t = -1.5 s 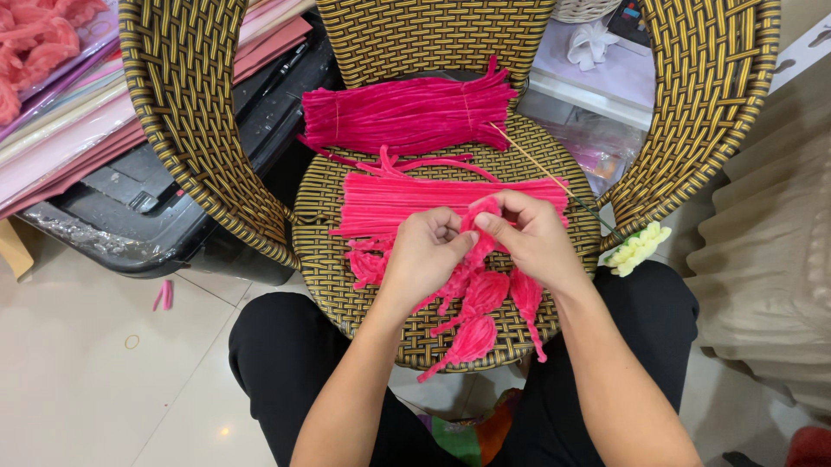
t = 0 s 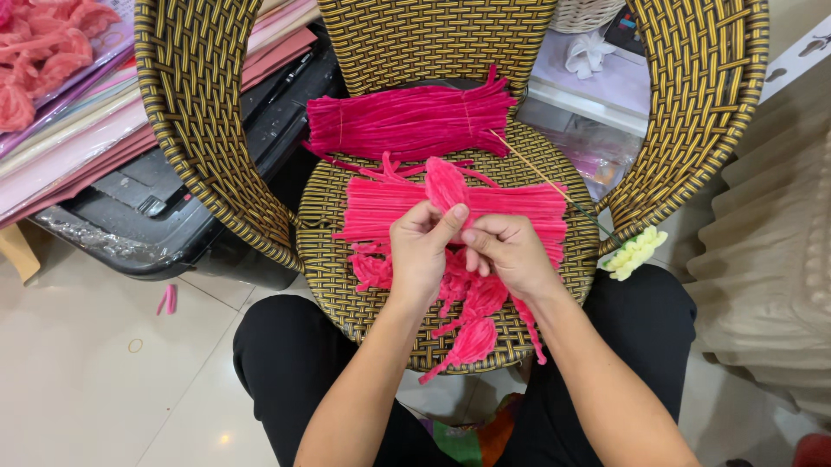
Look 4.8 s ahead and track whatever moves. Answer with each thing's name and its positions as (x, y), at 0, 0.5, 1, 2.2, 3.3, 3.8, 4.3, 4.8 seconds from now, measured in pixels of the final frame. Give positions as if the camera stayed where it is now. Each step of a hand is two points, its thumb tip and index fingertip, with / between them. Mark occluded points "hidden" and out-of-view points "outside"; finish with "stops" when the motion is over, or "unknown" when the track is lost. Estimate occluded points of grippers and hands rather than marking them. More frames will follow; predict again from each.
pink pipe cleaner petal: (445, 188) (456, 174) (464, 184) (503, 225) (470, 264) stops
pink pipe cleaner: hidden hidden hidden hidden (462, 195) (507, 139) (493, 124) (505, 131)
left hand: (463, 207)/(459, 212) (458, 205)/(461, 206) (467, 216)/(464, 223) (502, 258)/(496, 245) (411, 214)/(411, 201) (410, 212)/(416, 199) (474, 227)/(486, 231) (480, 239)/(487, 246)
right hand: (462, 230)/(462, 245) (453, 237)/(447, 251) (471, 256)/(465, 245) (503, 208)/(503, 217) (535, 193)/(531, 191) (604, 167)/(595, 162) (486, 221)/(495, 227) (481, 232)/(474, 225)

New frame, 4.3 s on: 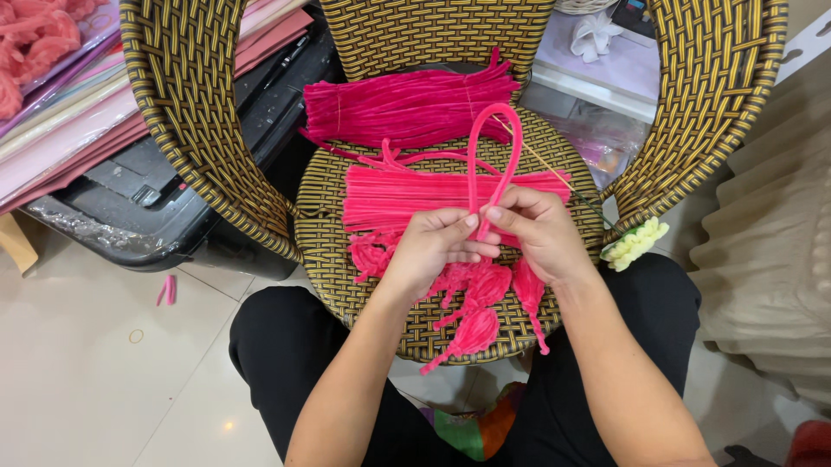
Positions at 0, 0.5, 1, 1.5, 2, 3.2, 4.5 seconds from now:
pink pipe cleaner: (497, 109) (509, 117) (541, 135) (553, 155) (531, 227) (517, 235) (459, 190)
left hand: (477, 216)/(489, 220) (483, 228)/(490, 235) (497, 240)/(501, 251) (496, 261)/(499, 273) (491, 273)/(479, 291) (477, 273)/(469, 290) (418, 193)/(424, 182)
right hand: (490, 210)/(498, 216) (484, 221)/(477, 214) (509, 207)/(495, 203) (538, 197)/(523, 196) (578, 184)/(563, 164) (575, 189)/(556, 191) (484, 242)/(477, 229)

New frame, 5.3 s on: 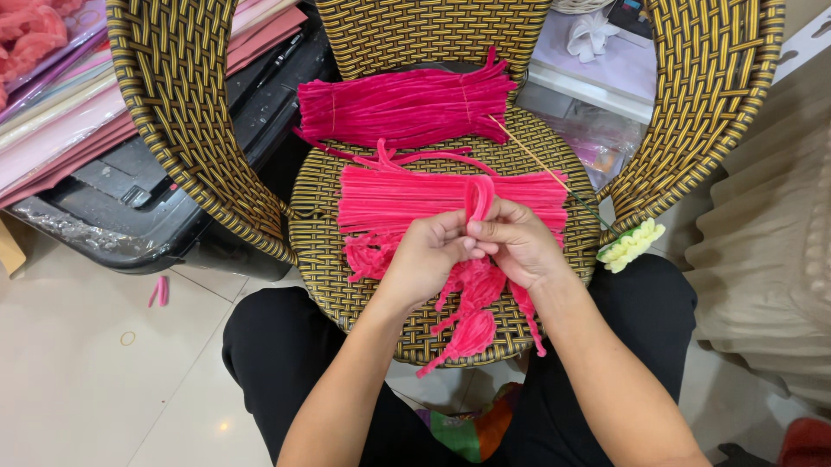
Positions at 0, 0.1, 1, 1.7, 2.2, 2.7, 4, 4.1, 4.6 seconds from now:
pink pipe cleaner: (479, 197) (479, 197) (488, 213) (485, 223) (475, 230) (437, 220) hidden hidden hidden
left hand: (479, 241)/(489, 214) (478, 240)/(490, 215) (481, 238)/(491, 246) (474, 240)/(475, 263) (465, 246)/(463, 263) (429, 234)/(432, 228) (450, 228)/(450, 217) (451, 226)/(450, 214) (428, 214)/(442, 206)
right hand: (470, 226)/(482, 222) (467, 229)/(480, 226) (481, 211)/(487, 231) (484, 214)/(483, 203) (478, 215)/(474, 209) (491, 198)/(489, 193) (486, 223)/(485, 223) (483, 222)/(484, 220) (486, 212)/(481, 212)

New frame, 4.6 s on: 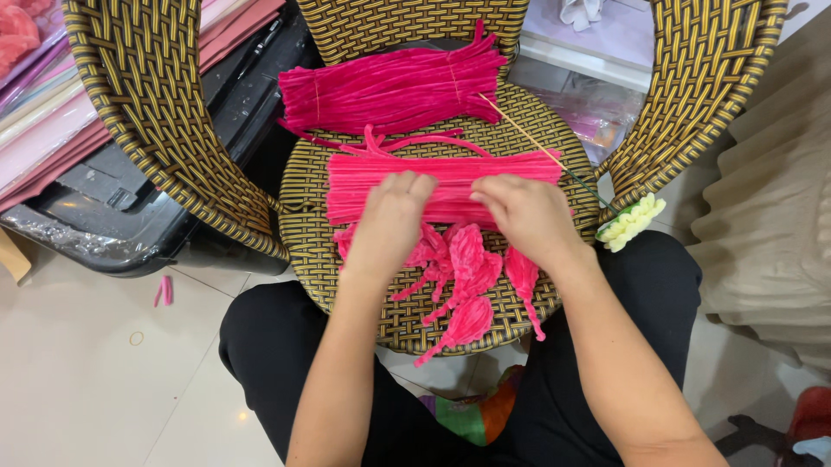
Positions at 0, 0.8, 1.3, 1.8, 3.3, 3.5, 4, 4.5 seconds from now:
pink pipe cleaner: hidden (348, 175) (412, 224) (379, 193) (449, 217) (461, 226) (462, 230) (453, 228)
pink pipe cleaner: hidden (450, 190) (495, 172) (503, 120) (538, 99) (531, 181) (531, 190) (525, 195)
left hand: (418, 200)/(433, 191) (347, 171)/(358, 146) (434, 237)/(432, 250) (410, 195)/(419, 200) (487, 230)/(492, 224) (494, 240)/(499, 241) (492, 244)/(495, 250) (479, 241)/(481, 250)
right hand: (478, 195)/(473, 195) (543, 162)/(543, 161) (562, 141)/(562, 141) (621, 126)/(608, 124) (520, 169)/(512, 170) (558, 147)/(548, 145) (569, 145)/(565, 140) (567, 145)/(561, 133)

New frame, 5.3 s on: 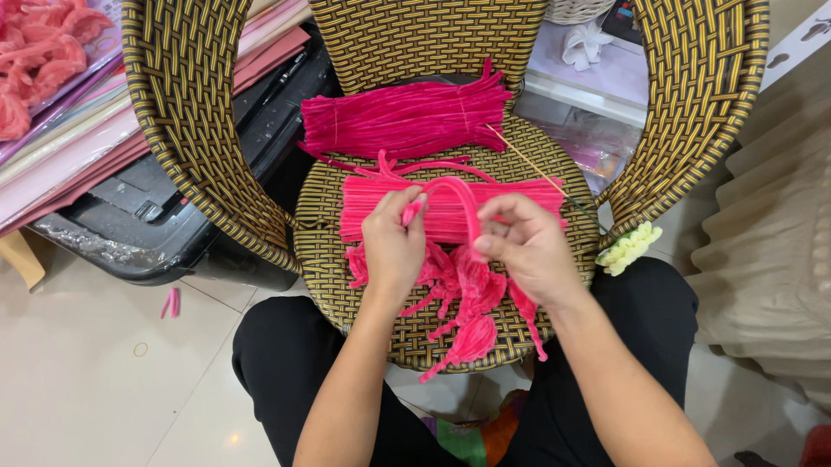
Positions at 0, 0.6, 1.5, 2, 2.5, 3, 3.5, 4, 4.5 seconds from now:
pink pipe cleaner: (412, 213) (436, 223) (438, 230) (457, 239) (454, 241) (453, 242) (455, 242) (458, 245) (450, 228)
pink pipe cleaner: (454, 184) (486, 190) (484, 196) (497, 201) (497, 212) (493, 217) (496, 220) (486, 228) (485, 223)
left hand: (423, 199)/(425, 189) (471, 217)/(474, 211) (476, 232)/(481, 220) (483, 239)/(483, 228) (483, 244)/(489, 245) (479, 251)/(484, 252) (480, 250)/(487, 248) (466, 256)/(479, 253) (474, 237)/(474, 217)
right hand: (474, 245)/(477, 215) (478, 214)/(483, 214) (475, 218)/(483, 217) (482, 207)/(478, 198) (500, 204)/(494, 198) (495, 206)/(491, 190) (496, 205)/(496, 192) (493, 210)/(477, 202) (500, 200)/(485, 198)

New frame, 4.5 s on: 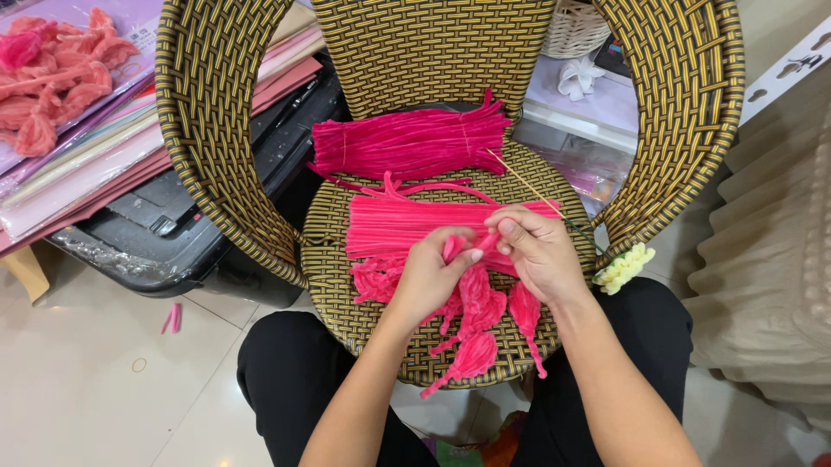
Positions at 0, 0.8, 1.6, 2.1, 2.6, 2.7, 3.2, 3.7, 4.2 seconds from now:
pink pipe cleaner: (453, 246) (421, 234) (404, 231) (395, 230) (399, 233) (424, 239) (439, 245) (454, 261) (445, 264)
pink pipe cleaner: (487, 241) (429, 223) (411, 221) (401, 221) (407, 226) (434, 234) (449, 241) (466, 259) (458, 262)
pink pipe cleaner: hidden hidden hidden (476, 210) (483, 132) (490, 134) (496, 144) (532, 221) (528, 240)
left hand: (476, 255)/(476, 236) (446, 226)/(441, 246) (448, 253)/(464, 243) (375, 231)/(393, 217) (429, 221)/(435, 223) (460, 233)/(462, 237) (483, 248)/(487, 248) (494, 277)/(496, 278) (482, 287)/(485, 289)
right hand: (501, 220)/(487, 218) (488, 232)/(485, 221) (482, 246)/(480, 242) (556, 205)/(551, 205) (532, 206)/(528, 204) (498, 233)/(499, 228) (483, 233)/(482, 227) (543, 211)/(540, 203) (570, 204)/(570, 185)

